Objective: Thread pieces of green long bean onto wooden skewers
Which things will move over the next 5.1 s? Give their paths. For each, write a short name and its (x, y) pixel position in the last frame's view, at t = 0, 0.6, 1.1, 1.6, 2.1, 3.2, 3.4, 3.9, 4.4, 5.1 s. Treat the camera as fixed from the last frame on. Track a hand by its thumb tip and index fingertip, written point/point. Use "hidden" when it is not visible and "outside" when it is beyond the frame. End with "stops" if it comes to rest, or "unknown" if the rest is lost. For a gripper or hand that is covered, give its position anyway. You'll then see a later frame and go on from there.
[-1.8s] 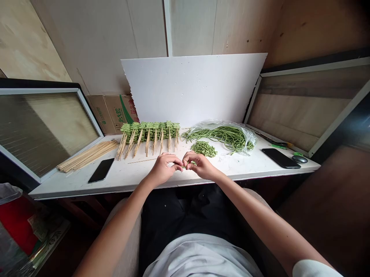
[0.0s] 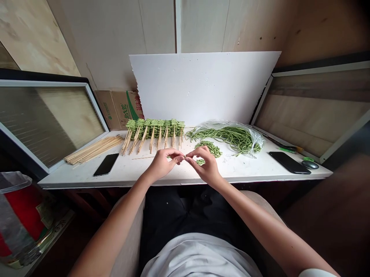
wooden skewer with green bean pieces: (148, 158) (148, 158) (148, 158) (148, 158) (148, 158) (165, 153) (164, 135) (189, 133) (192, 130) (191, 128)
green long bean piece: (182, 157) (172, 157) (171, 154) (173, 154) (182, 158) (198, 130) (208, 128) (219, 122) (218, 119) (215, 118)
left hand: (186, 157)/(185, 158) (171, 155)/(175, 160) (172, 150)/(171, 153) (176, 155)/(174, 159) (182, 153)/(183, 155) (149, 156)/(152, 156) (156, 144)/(159, 145) (165, 143)/(166, 143) (170, 140)/(169, 139) (170, 137)/(169, 137)
right hand: (187, 158)/(187, 159) (186, 164)/(187, 169) (217, 143)/(216, 143) (217, 145)/(218, 146) (192, 150)/(190, 154) (200, 130)/(197, 132) (208, 129)/(207, 130) (221, 123)/(216, 125) (220, 119)/(217, 121) (217, 118)/(212, 119)

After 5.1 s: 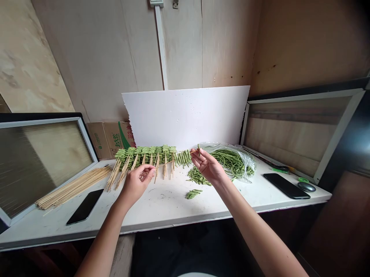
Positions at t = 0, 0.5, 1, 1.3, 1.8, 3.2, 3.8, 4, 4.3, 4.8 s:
green long bean piece: (199, 148) (199, 149) (199, 149) (198, 149) (197, 151) (195, 152) (190, 155) (192, 152) (191, 152) (200, 149)
right hand: (200, 149)/(196, 149) (200, 150)/(197, 150) (199, 151)/(197, 151) (199, 151)/(197, 152) (197, 152)/(196, 154) (196, 154)/(195, 152) (192, 157)/(191, 156) (194, 155)/(193, 154) (194, 155)/(193, 153) (201, 153)/(200, 153)

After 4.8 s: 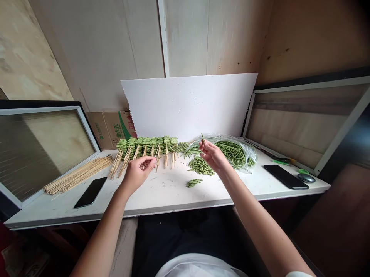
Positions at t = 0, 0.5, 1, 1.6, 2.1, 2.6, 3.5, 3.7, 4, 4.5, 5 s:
green long bean piece: (203, 138) (198, 140) (196, 140) (196, 141) (197, 141) (195, 142) (192, 144) (192, 143) (188, 144) (187, 146) (186, 148)
right hand: (203, 142)/(203, 143) (200, 144)/(200, 145) (200, 144)/(199, 146) (198, 144)/(197, 145) (199, 143)/(199, 145) (196, 145)/(196, 147) (193, 147)/(194, 149) (195, 145)/(194, 148) (196, 148)/(193, 151) (200, 182)/(198, 179) (196, 186)/(195, 181)

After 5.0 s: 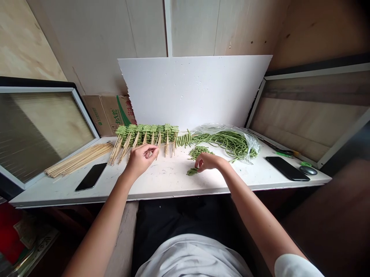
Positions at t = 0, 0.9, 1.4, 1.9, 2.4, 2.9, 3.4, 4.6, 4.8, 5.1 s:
green long bean piece: (198, 167) (202, 137) (203, 135) (203, 136) (204, 136) (203, 132) (203, 133) (196, 133) (195, 135) (201, 129)
right hand: (197, 175)/(196, 169) (205, 139)/(202, 141) (205, 136)/(201, 138) (204, 136)/(200, 137) (204, 136)/(203, 138) (206, 132)/(203, 134) (204, 131)/(202, 134) (198, 134)/(195, 135) (195, 137)/(195, 138) (202, 132)/(200, 135)

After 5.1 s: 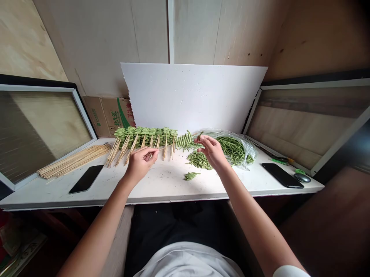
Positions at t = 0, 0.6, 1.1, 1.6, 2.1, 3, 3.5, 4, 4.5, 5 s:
green long bean piece: (200, 135) (201, 133) (200, 133) (199, 135) (199, 135) (196, 139) (196, 137) (189, 137) (189, 139) (187, 136)
green long bean piece: hidden hidden hidden hidden hidden hidden hidden hidden (196, 170) (200, 144)
right hand: (201, 138)/(198, 140) (203, 137)/(200, 138) (202, 137)/(200, 138) (202, 137)/(200, 140) (202, 138)/(199, 138) (198, 140)/(197, 141) (201, 137)/(197, 139) (193, 169)/(194, 166) (196, 177)/(198, 170) (201, 146)/(200, 147)

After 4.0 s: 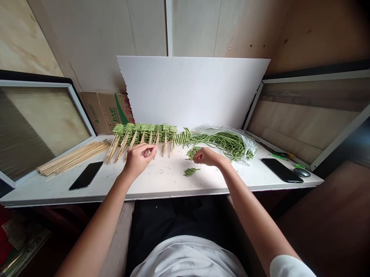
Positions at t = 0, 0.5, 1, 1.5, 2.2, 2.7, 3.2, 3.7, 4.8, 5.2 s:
green long bean piece: hidden (197, 166) (200, 139) (204, 133) (205, 133) (199, 133) (203, 133) (204, 132) (200, 131) (199, 132)
right hand: (194, 165)/(195, 162) (196, 173)/(198, 166) (202, 142)/(200, 143) (204, 137)/(202, 138) (204, 136)/(205, 138) (201, 136)/(201, 131) (201, 136)/(202, 134) (202, 136)/(202, 133) (201, 135)/(199, 135) (200, 135)/(199, 137)

